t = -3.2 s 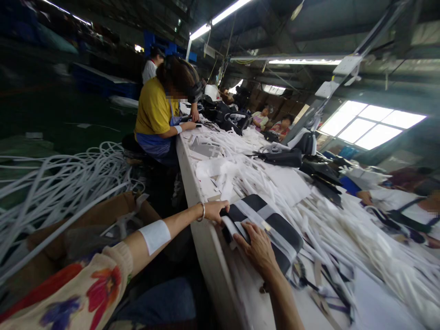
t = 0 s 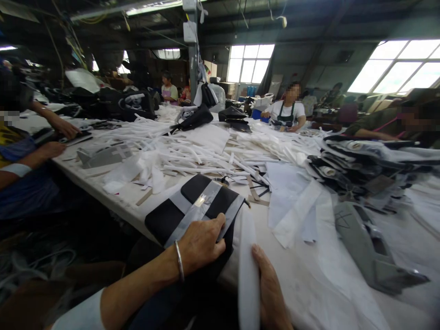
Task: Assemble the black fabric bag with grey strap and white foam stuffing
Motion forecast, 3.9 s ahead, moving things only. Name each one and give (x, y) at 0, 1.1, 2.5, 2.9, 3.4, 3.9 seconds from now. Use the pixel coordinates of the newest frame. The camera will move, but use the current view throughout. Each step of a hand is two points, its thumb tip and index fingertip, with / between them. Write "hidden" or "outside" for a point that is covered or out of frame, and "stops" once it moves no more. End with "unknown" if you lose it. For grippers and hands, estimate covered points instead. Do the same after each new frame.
white foam strip: hidden (242, 245) (242, 212) (242, 212) (242, 217) (243, 224)
left hand: (220, 239)/(223, 230) (230, 227)/(237, 211) (236, 238)/(238, 226) (236, 233)/(238, 223) (234, 230)/(239, 225) (209, 206)/(216, 198)

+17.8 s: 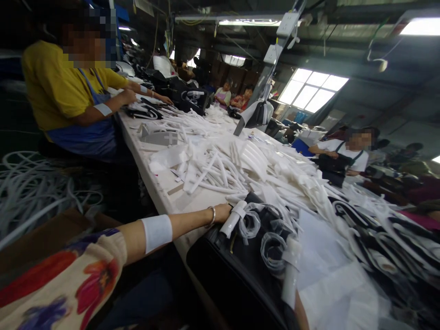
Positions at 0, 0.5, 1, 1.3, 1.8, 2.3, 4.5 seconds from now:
large black bag with wrapped handles: (244, 266) (245, 269) (246, 272) (238, 269) (246, 261) (248, 257) (247, 234)

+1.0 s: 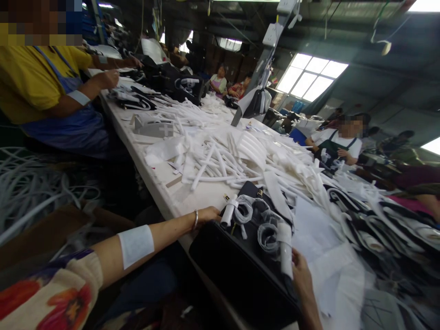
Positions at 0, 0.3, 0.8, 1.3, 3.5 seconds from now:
large black bag with wrapped handles: (246, 257) (239, 254) (246, 246) (248, 244) (247, 222)
left hand: (229, 225)/(226, 225) (230, 222)/(225, 223) (229, 225)/(230, 215) (225, 250)/(226, 235) (240, 228)/(233, 215)

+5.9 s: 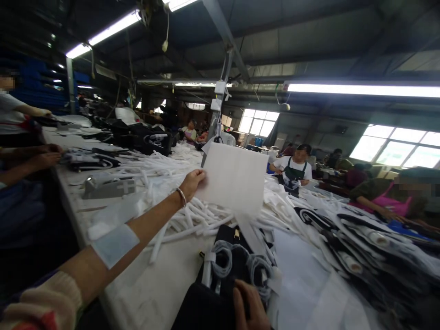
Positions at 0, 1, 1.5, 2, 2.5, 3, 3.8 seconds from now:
white foam sheet: (232, 180) outside outside (356, 324) (280, 281) (271, 293) (254, 296)

